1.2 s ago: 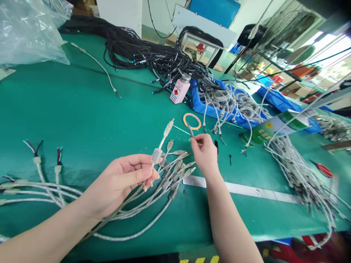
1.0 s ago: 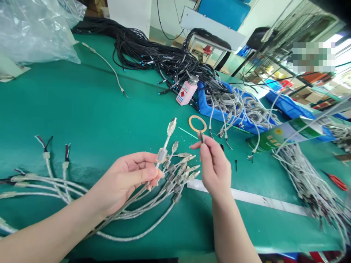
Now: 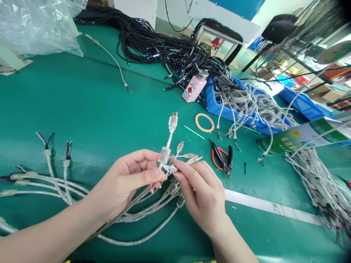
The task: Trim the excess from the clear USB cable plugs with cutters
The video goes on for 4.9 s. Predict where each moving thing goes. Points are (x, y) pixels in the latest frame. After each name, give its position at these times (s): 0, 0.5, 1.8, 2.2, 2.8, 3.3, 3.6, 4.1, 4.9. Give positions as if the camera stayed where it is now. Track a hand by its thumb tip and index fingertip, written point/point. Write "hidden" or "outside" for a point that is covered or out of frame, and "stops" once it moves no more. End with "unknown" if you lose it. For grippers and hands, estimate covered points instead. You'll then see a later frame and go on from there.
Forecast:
clear USB cable with ferrite bead: (162, 163) (161, 161) (163, 163) (165, 167) (179, 192) (162, 166) (162, 164) (162, 165) (160, 163)
slim metal craft knife: (174, 169) (173, 166) (179, 166) (212, 167) (204, 169) (180, 167) (171, 174) (174, 172) (173, 169)
left hand: (166, 171)/(165, 162) (167, 167)/(164, 162) (167, 169)/(165, 164) (170, 174)/(169, 166) (181, 202)/(178, 205) (167, 170)/(171, 171) (165, 169)/(171, 163) (164, 172)/(170, 164) (163, 168)/(169, 164)
right hand: (178, 173)/(173, 161) (176, 171)/(173, 160) (183, 170)/(181, 158) (187, 167)/(200, 182) (184, 165)/(189, 181) (185, 173)/(173, 162) (174, 179)/(167, 165) (176, 178)/(173, 164) (176, 174)/(173, 163)

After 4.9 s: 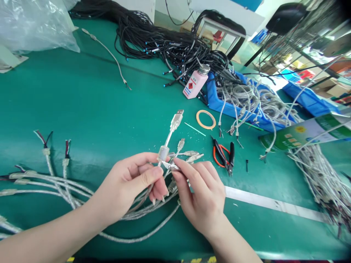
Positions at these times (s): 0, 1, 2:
clear USB cable with ferrite bead: (161, 161) (164, 163) (154, 170)
slim metal craft knife: (174, 167) (210, 145) (205, 147)
left hand: (164, 166)/(170, 163) (165, 166)/(168, 164) (151, 191)/(156, 182)
right hand: (177, 172)/(174, 161) (204, 149)/(201, 145) (201, 146)/(204, 136)

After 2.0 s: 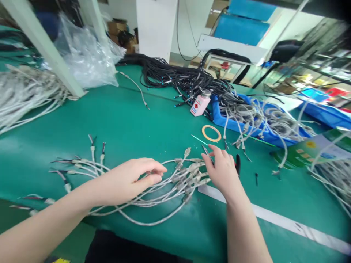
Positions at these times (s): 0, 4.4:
slim metal craft knife: (208, 155) (211, 162)

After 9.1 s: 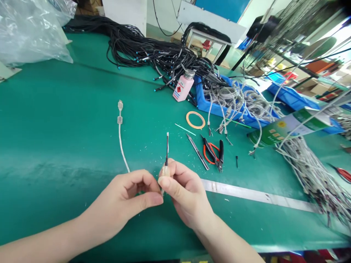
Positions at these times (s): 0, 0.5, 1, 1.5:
clear USB cable with ferrite bead: (128, 168) (135, 171) (141, 172) (142, 173)
left hand: (164, 195)/(157, 199) (162, 190)/(163, 202) (162, 191)/(161, 208) (160, 192)/(165, 206)

